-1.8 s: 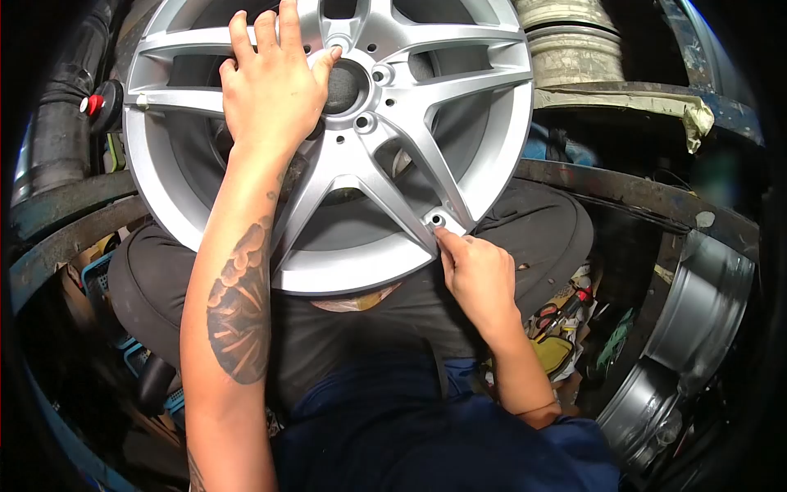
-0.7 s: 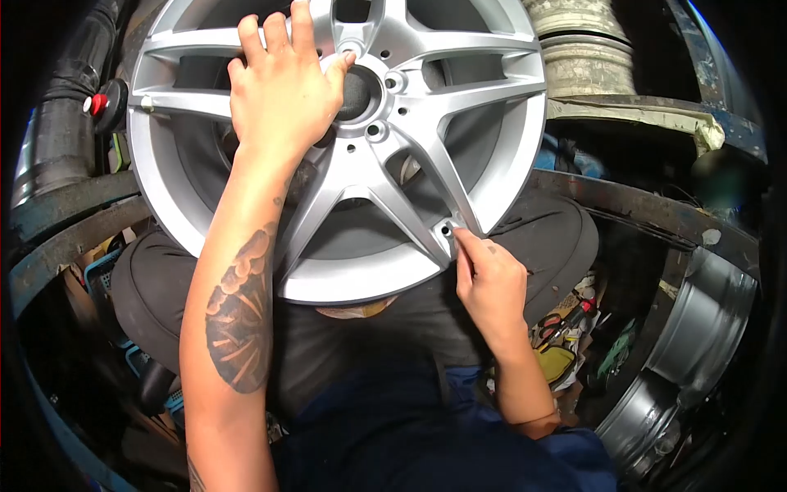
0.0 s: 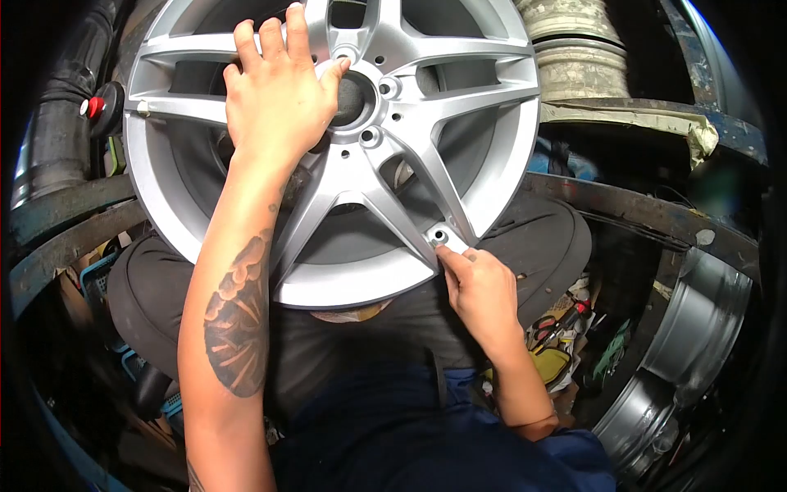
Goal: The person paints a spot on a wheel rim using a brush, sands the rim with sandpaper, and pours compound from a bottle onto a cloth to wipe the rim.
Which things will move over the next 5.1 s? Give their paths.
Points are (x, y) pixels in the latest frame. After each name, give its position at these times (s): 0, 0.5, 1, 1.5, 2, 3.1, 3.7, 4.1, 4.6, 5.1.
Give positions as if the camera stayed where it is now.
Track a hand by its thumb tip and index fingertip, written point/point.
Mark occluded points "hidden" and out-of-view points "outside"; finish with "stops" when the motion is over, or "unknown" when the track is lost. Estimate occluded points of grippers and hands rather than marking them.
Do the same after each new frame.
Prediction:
small piece of grey sandpaper: hidden hidden (444, 229) (438, 246) (452, 238) (469, 232) (526, 197) (498, 212) (506, 210) (461, 231)
left hand: (337, 45)/outside (330, 50)/(295, 3) (342, 58)/(296, 5) (337, 60)/(294, 9) (339, 62)/(293, 9) (393, 93)/(372, 66) (514, 202)/(507, 195) (499, 204)/(498, 192) (503, 199)/(502, 203) (356, 71)/outside
right hand: (448, 264)/(443, 245) (450, 265)/(444, 248) (454, 251)/(453, 237) (447, 258)/(446, 250) (463, 257)/(461, 240) (486, 242)/(491, 235) (522, 206)/(514, 189) (496, 218)/(495, 209) (505, 221)/(497, 211) (472, 239)/(471, 227)

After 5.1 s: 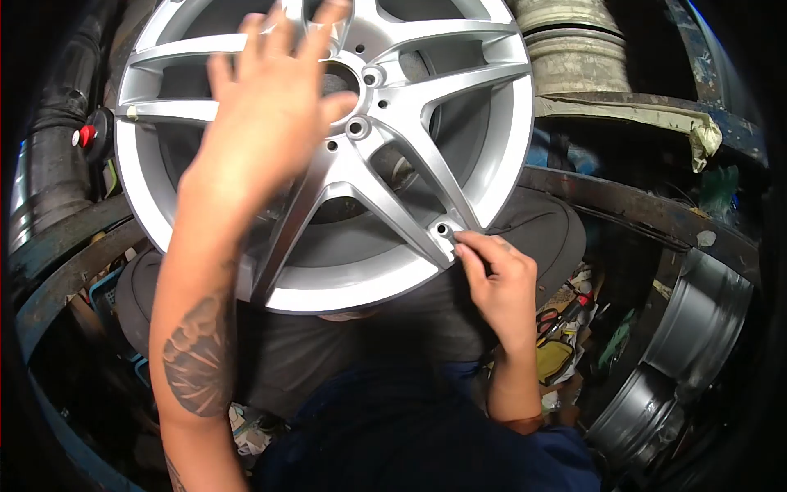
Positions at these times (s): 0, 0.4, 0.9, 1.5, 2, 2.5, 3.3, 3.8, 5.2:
small piece of grey sandpaper: (454, 239) (437, 237) (434, 236) (433, 234) (446, 213) (435, 239) (458, 254) (475, 265) (489, 236)
left hand: (338, 85)/(339, 7) (335, 90)/(322, 28) (334, 92)/(316, 22) (329, 101)/(321, 33) (318, 86)/(313, 27) (322, 84)/(320, 19) (395, 91)/(380, 54) (412, 246)/(412, 229) (473, 239)/(469, 229)
right hand: (465, 247)/(464, 235) (447, 243)/(448, 237) (446, 246)/(444, 236) (446, 250)/(445, 240) (457, 235)/(455, 221) (446, 251)/(443, 237) (452, 292)/(436, 226) (488, 272)/(486, 255) (484, 248)/(490, 235)

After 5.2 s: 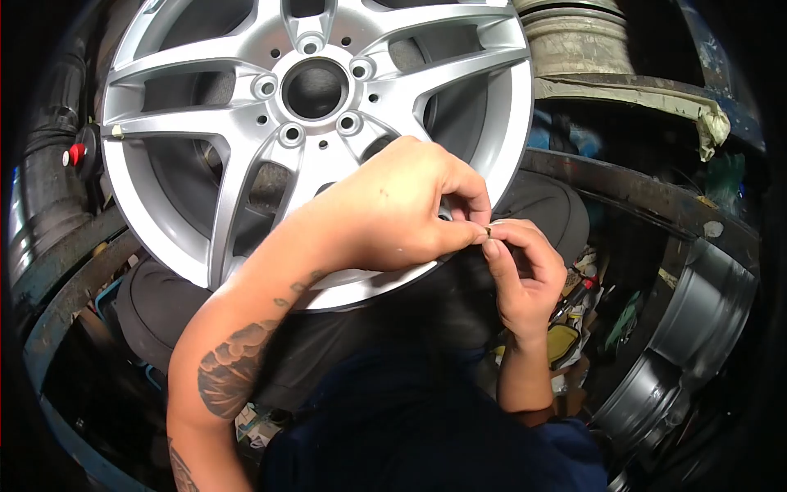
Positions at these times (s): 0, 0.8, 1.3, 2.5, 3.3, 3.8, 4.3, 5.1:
small piece of grey sandpaper: (488, 231) (435, 233) (469, 236) hidden hidden hidden hidden hidden
white cloth: hidden hidden hidden hidden (141, 332) (131, 465) (290, 25) (263, 52)
left hand: (470, 236)/(466, 225) (336, 155)/(351, 118) (355, 179)/(365, 146) (181, 349)/(192, 347) (132, 362)/(122, 344) unknown
right hand: (483, 243)/(489, 229) (445, 236)/(449, 239) (482, 243)/(483, 236) (401, 274)/(427, 243) (412, 304)/(400, 277) (322, 429)/(188, 307) outside outside

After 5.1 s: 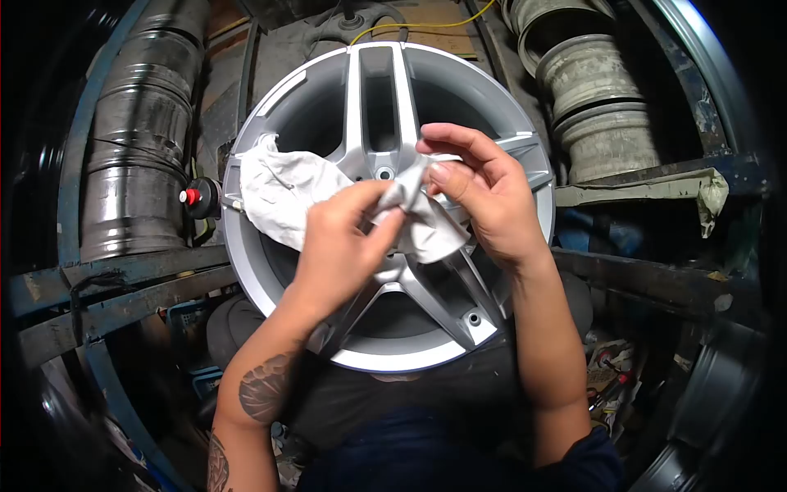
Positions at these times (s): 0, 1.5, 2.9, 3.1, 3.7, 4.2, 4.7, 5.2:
white cloth: (350, 200) (348, 227) (384, 234) (384, 236) (354, 204) (356, 232) (353, 221) (348, 217)
left hand: (401, 215)/(395, 192) (289, 180)/(264, 192) (345, 229)/(348, 169) (331, 223)/(331, 206) (241, 159)/(255, 158) (267, 190)/(266, 180) (249, 166)/(264, 143) (246, 142)/(271, 145)
right hand: (435, 166)/(426, 127) (418, 222)/(438, 227) (413, 165)/(404, 184) (430, 156)/(415, 168) (474, 139)/(437, 137) (492, 129)/(471, 108) (482, 136)/(487, 108) (459, 180)/(430, 173)

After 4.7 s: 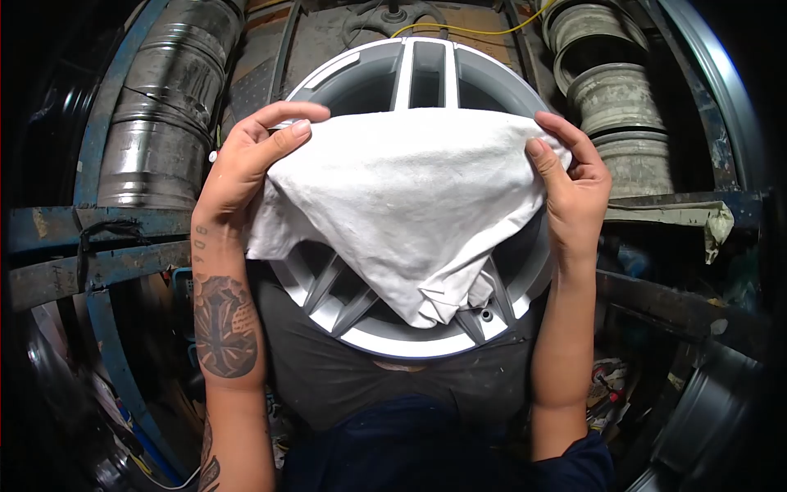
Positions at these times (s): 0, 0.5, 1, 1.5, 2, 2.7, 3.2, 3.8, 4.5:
white cloth: (406, 197) (399, 193) (384, 228) (414, 212) (408, 214) (493, 245) (451, 229) (553, 226) (493, 214)
black compound bottle with red cap: (229, 163) (229, 163) (229, 163) (229, 163) (229, 163) (229, 163) (226, 153) (223, 141) (324, 117)
left hand: (311, 127)/(325, 111) (306, 105)/(329, 114) (336, 166)/(347, 174) (397, 199)/(389, 155) (372, 154)/(364, 119) (469, 235)/(447, 227) (249, 152)/(227, 158) (202, 127)/(212, 122) (245, 89)/(321, 67)
right hand: (531, 140)/(537, 116) (504, 175)/(483, 164) (485, 192)/(456, 182) (502, 162)/(439, 165) (473, 154)/(429, 155) (568, 167)/(538, 140) (455, 174)/(437, 153) (591, 136)/(578, 116) (393, 214)/(412, 212)

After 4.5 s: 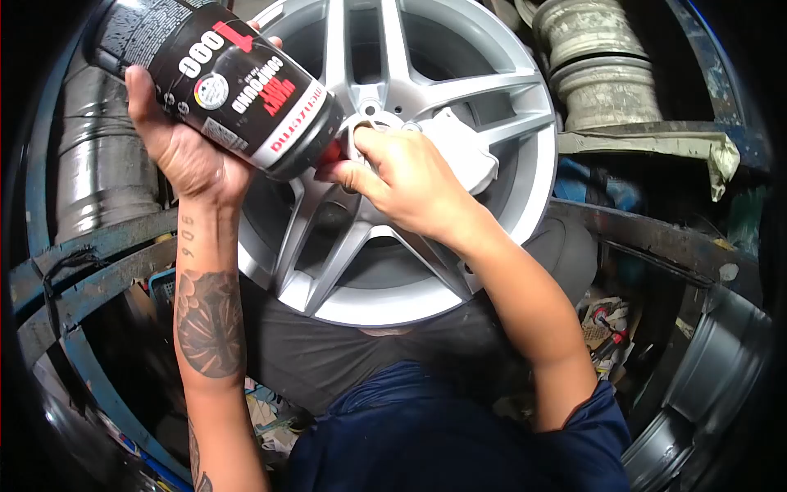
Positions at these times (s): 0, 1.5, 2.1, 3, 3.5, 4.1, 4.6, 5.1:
white cloth: (457, 150) (346, 201) (355, 180) (336, 189) (361, 199) (444, 115) (409, 95) (414, 99)
black compound bottle with red cap: (215, 76) (153, 88) (148, 133) (180, 137) (171, 132) (133, 117) stops
left hand: (129, 78)/(224, 26) (69, 120)/(160, 34) (110, 122)/(144, 102) (155, 124)/(164, 140) (141, 127)/(162, 139) (191, 65)/(182, 25) (431, 135)/(403, 55) (420, 125)/(406, 49)
right hand: (333, 169)/(359, 162) (337, 151)/(304, 170) (352, 133)/(310, 142) (337, 163)/(310, 169) (335, 161)/(310, 179) (487, 52)/(453, 40) (446, 71)/(396, 56) (459, 73)/(406, 59)

